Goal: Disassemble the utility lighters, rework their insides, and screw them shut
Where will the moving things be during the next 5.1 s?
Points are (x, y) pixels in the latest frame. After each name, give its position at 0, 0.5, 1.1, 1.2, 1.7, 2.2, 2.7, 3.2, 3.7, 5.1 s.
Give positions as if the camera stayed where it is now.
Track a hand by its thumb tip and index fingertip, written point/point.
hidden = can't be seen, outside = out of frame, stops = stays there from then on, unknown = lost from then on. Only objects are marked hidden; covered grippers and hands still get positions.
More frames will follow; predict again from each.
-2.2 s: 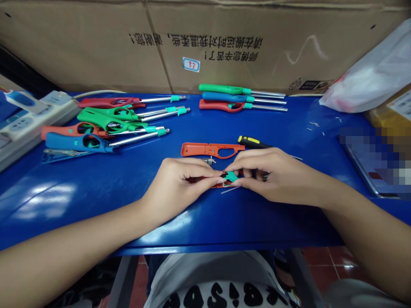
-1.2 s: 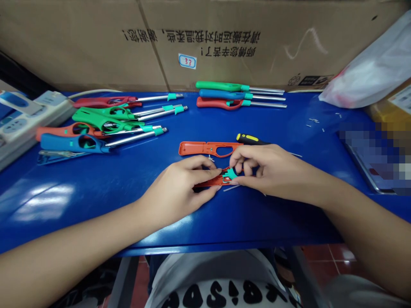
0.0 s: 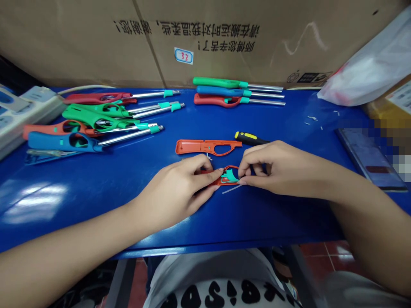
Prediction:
left hand: (217, 186)/(226, 176) (216, 185)/(226, 176) (216, 185)/(225, 176) (214, 184)/(222, 176) (215, 185)/(222, 172) (216, 184)/(230, 171) (215, 182)/(229, 169) (214, 181)/(230, 170) (214, 182)/(229, 170) (206, 187)/(226, 174)
right hand: (244, 181)/(243, 182) (233, 171)/(240, 178) (233, 179)/(247, 178) (232, 172)/(246, 173) (247, 177)/(250, 177) (252, 167)/(251, 173) (254, 170)/(250, 174) (257, 169)/(252, 175) (247, 173)/(251, 176) (232, 167)/(239, 168)

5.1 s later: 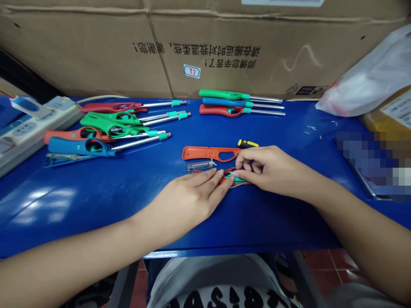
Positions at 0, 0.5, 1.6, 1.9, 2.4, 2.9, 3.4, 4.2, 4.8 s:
small clear gas tank with metal valve: (201, 166) (201, 166) (202, 167) (202, 168) (210, 172) (212, 175) (214, 177) stops
left hand: (211, 191)/(230, 179) (213, 187)/(231, 174) (202, 167)/(198, 166) (203, 169)/(197, 169) (215, 176)/(221, 172) (217, 179)/(227, 179) (218, 181)/(227, 179) (218, 182)/(229, 180) (219, 183)/(231, 180)
right hand: (235, 173)/(242, 174) (235, 177)/(244, 177) (238, 186)/(241, 189) (238, 185)/(240, 188) (239, 181)/(241, 184) (235, 177)/(240, 183) stops

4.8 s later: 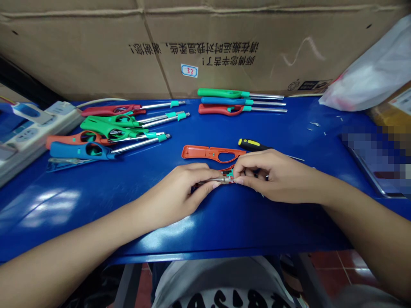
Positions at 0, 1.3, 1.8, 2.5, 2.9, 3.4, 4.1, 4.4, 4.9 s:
small clear gas tank with metal valve: (216, 181) (216, 178) (216, 178) (215, 177) (212, 173) (212, 174) (212, 177) (207, 178) (207, 181)
left hand: (220, 184)/(232, 180) (220, 181)/(228, 180) (222, 183)/(233, 176) (221, 181)/(230, 180) (219, 176)/(226, 180) (220, 178)/(228, 179) (214, 183)/(225, 176) (209, 184)/(217, 182) (209, 185)/(216, 179)
right hand: (236, 178)/(240, 186) (234, 173)/(235, 180) (236, 174)/(237, 182) (237, 173)/(237, 180) (231, 170)/(231, 175) (233, 169)/(235, 178) (234, 172)/(234, 177) (234, 169)/(229, 170) (229, 174)/(224, 177)

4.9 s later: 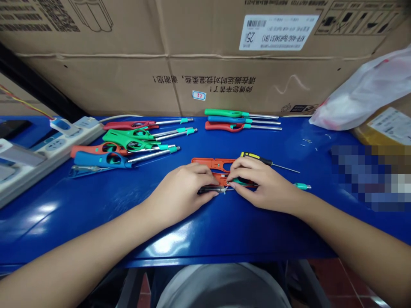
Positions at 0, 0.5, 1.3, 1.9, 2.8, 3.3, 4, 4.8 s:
orange utility lighter body with metal nozzle: (227, 182) (226, 181) (227, 183) (227, 185) (229, 184) (237, 183) (232, 182) (231, 185)
orange lighter casing half: (215, 163) (215, 163) (215, 163) (215, 163) (215, 163) (215, 163) (220, 164) (231, 176)
left hand: (216, 193)/(221, 188) (219, 197)/(221, 194) (217, 183)/(225, 181) (221, 187)/(227, 186) (215, 186)/(220, 184) (214, 186)/(219, 182) (207, 172)/(214, 164) (218, 188)/(222, 173)
right hand: (233, 183)/(229, 185) (234, 182)/(232, 186) (237, 183)/(233, 188) (232, 180)/(232, 182) (231, 175)/(234, 176) (258, 183)/(264, 182) (254, 170)/(248, 171) (245, 183)/(239, 171)

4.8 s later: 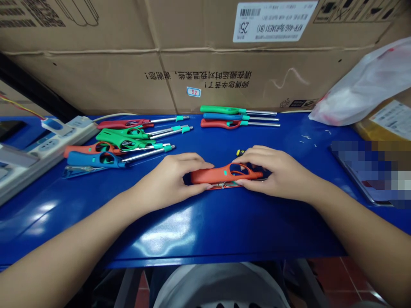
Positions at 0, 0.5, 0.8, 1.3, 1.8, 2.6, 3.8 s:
orange utility lighter body with metal nozzle: (226, 184) (227, 184) (228, 185) (228, 185) (229, 186) (228, 180) (220, 166)
orange lighter casing half: (225, 175) (225, 180) (226, 181) (227, 183) (228, 183) (227, 177) (218, 162)
left hand: (211, 187)/(215, 172) (209, 189)/(216, 180) (211, 192)/(218, 182) (214, 194)/(219, 182) (213, 194)/(219, 182) (212, 185)/(217, 175) (207, 155)/(212, 156)
right hand: (239, 182)/(233, 169) (241, 186)/(236, 176) (243, 186)/(239, 177) (247, 186)/(242, 177) (246, 187)/(241, 177) (239, 182)/(232, 175) (230, 172)/(222, 159)

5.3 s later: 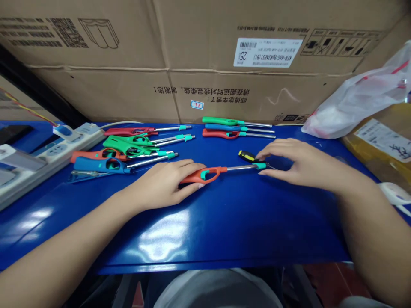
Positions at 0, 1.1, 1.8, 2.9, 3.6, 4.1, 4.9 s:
orange utility lighter body with metal nozzle: (205, 175) (209, 181) (207, 199) (214, 188) (218, 178) (226, 177) (228, 184)
orange lighter casing half: (203, 175) (206, 182) (201, 202) hidden hidden hidden hidden
left hand: (202, 185)/(208, 171) (210, 185)/(196, 204) (215, 189)/(218, 210) (218, 197)/(216, 194) (212, 172)/(207, 184) (215, 174)/(213, 170) (217, 192)/(214, 178)
right hand: (261, 173)/(257, 162) (258, 167)/(252, 166) (240, 192)/(232, 191) (237, 186)/(241, 188) (242, 177)/(243, 180) (241, 172)/(246, 181) (229, 193)/(236, 187)

